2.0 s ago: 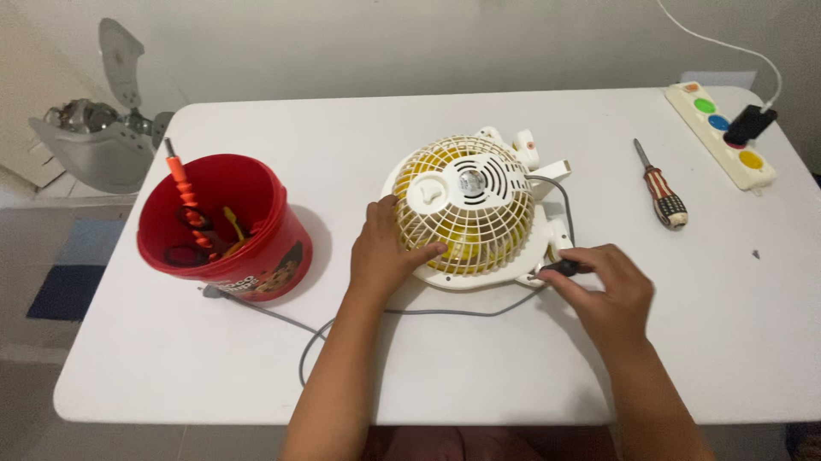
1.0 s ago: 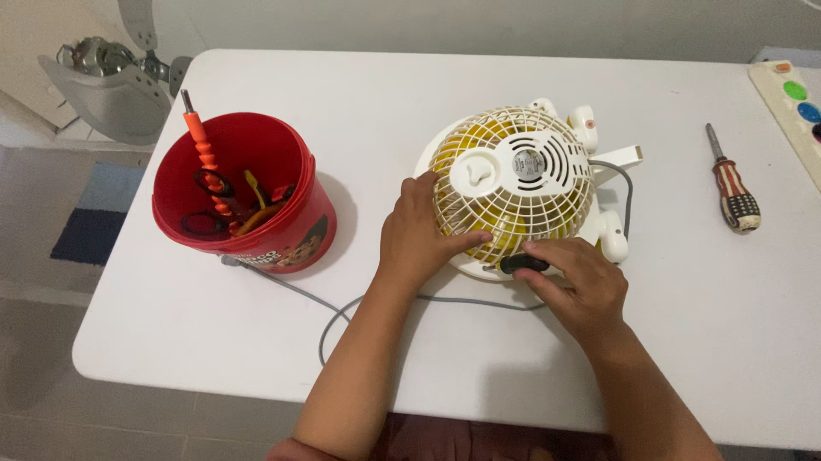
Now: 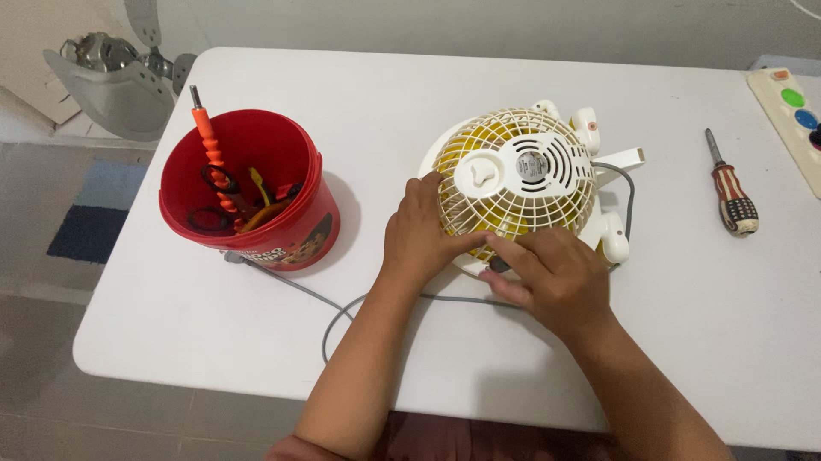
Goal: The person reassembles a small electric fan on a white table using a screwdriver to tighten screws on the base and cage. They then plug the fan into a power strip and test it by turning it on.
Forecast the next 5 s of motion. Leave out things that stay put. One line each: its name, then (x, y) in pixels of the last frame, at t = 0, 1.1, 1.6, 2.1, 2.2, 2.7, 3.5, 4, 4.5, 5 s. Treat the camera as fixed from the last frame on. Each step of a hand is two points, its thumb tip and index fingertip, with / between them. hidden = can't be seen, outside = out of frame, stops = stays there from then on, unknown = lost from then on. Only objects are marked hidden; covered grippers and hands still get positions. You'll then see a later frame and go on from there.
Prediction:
right hand: (483, 274)/(495, 239) (489, 290)/(514, 274) (506, 282)/(511, 267) (504, 285)/(509, 274) (498, 285)/(502, 270) (502, 285)/(509, 271) (500, 282)/(510, 267) (504, 284)/(510, 269) (502, 286)/(516, 269) (504, 284)/(521, 271)

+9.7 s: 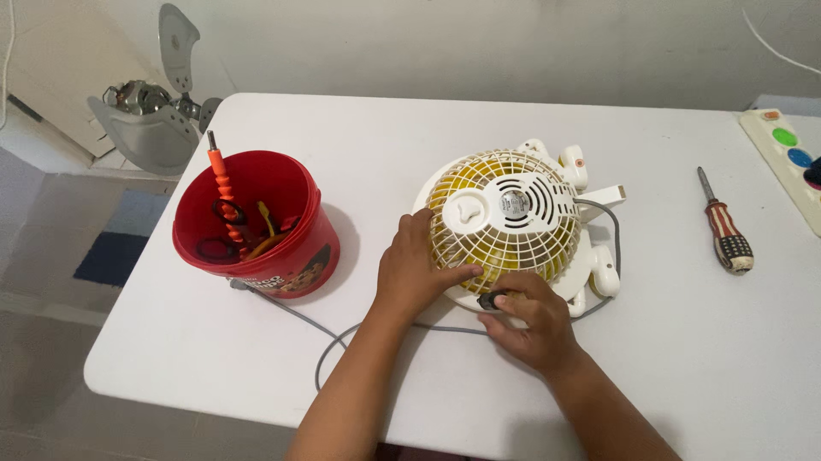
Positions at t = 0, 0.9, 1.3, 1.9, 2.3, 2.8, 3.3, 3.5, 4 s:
left hand: (481, 275)/(429, 210) (479, 322)/(474, 291) (487, 312)/(479, 291) (486, 313)/(479, 270) (497, 310)/(479, 267) (485, 312)/(477, 271) (415, 248)/(413, 231) (420, 254)/(410, 234) (422, 256)/(405, 225)
right hand: (480, 316)/(504, 301) (471, 320)/(502, 297) (488, 311)/(493, 298) (477, 310)/(501, 287) (490, 309)/(502, 286) (483, 302)/(495, 283) (481, 299)/(496, 291) (478, 293)/(499, 286) (512, 314)/(486, 289)

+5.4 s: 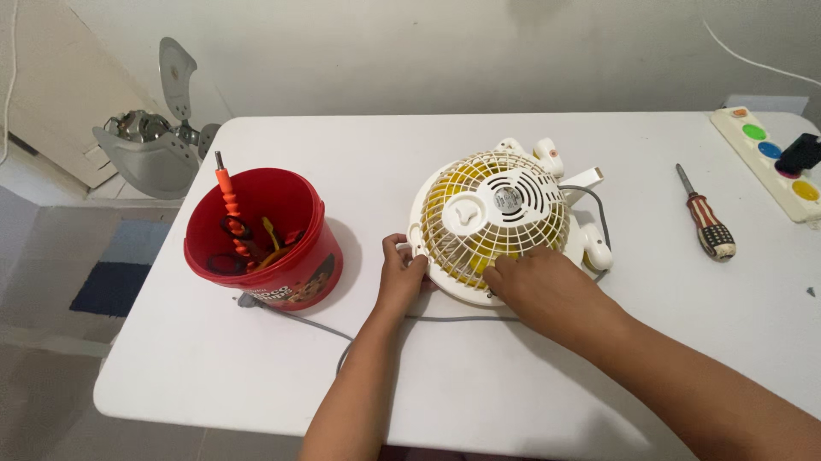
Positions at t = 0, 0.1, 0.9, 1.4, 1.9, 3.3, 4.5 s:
black and yellow screwdriver: hidden hidden hidden hidden hidden (661, 229) (812, 271)
left hand: (424, 257)/(408, 240) (424, 256)/(409, 239) (423, 256)/(408, 239) (422, 257)/(407, 240) (421, 256)/(406, 238) (604, 256)/(601, 199) (528, 289)/(514, 289)
right hand: (517, 288)/(505, 278) (513, 289)/(506, 281) (525, 296)/(516, 282) (510, 296)/(509, 294) (510, 291)/(514, 299) (646, 229)/(633, 240) (791, 285)/(799, 284)

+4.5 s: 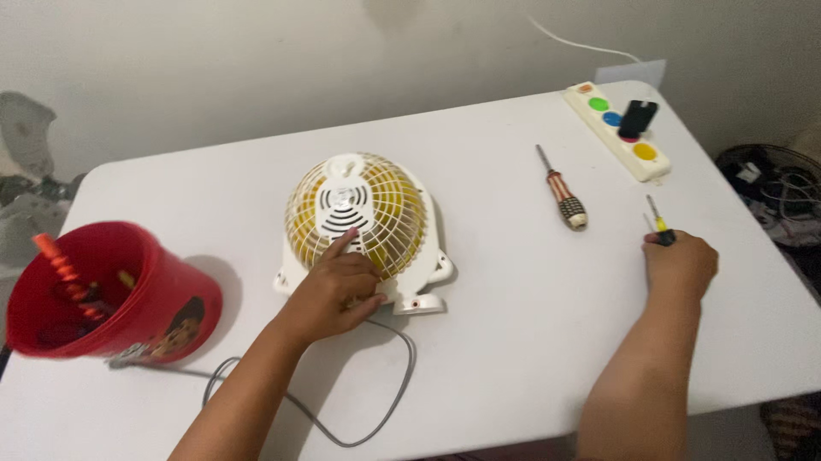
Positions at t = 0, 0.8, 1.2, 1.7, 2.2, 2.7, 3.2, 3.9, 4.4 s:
black and yellow screwdriver: (662, 228) (656, 230) (684, 222) (511, 266) (450, 291) (461, 276) (434, 272) (427, 270) (461, 268)
small metal screws: hidden hidden hidden (460, 289) (413, 316) hidden hidden hidden hidden
left hand: (380, 296)/(365, 298) (280, 248)/(275, 232) (283, 242)/(278, 226) (442, 307)/(445, 290) (410, 320)/(415, 318) (410, 317)/(417, 318) (402, 309)/(412, 313) (398, 310)/(407, 311) (394, 310)/(404, 310)
right hand: (648, 244)/(655, 242) (647, 245)/(653, 246) (638, 229)/(647, 225) (473, 290)/(479, 281) (422, 317)/(430, 308) (429, 289)/(439, 290) (417, 271)/(419, 263) (414, 269)/(417, 261) (433, 275)/(435, 267)

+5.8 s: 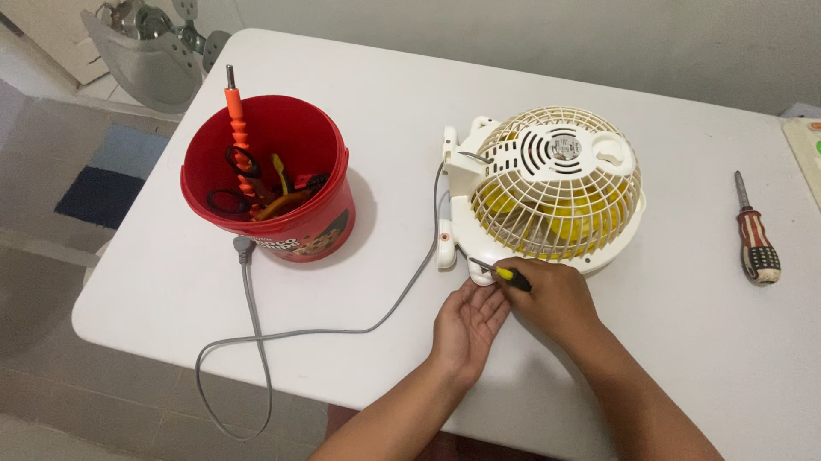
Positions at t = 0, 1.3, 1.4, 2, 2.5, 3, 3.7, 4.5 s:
black and yellow screwdriver: (509, 275) (665, 240) (675, 237) (629, 242) (619, 243) (615, 245) stops
left hand: (463, 289)/(488, 275) (532, 284)/(546, 285) (549, 274)/(564, 279) (556, 260)/(580, 259) (554, 261)/(575, 261) stops
right hand: (501, 282)/(497, 265) (657, 257)/(682, 229) (677, 248)/(700, 222) (619, 245)/(623, 231) (606, 249)/(612, 231) (594, 254)/(625, 222) (597, 249)/(623, 229) (589, 252)/(625, 237)

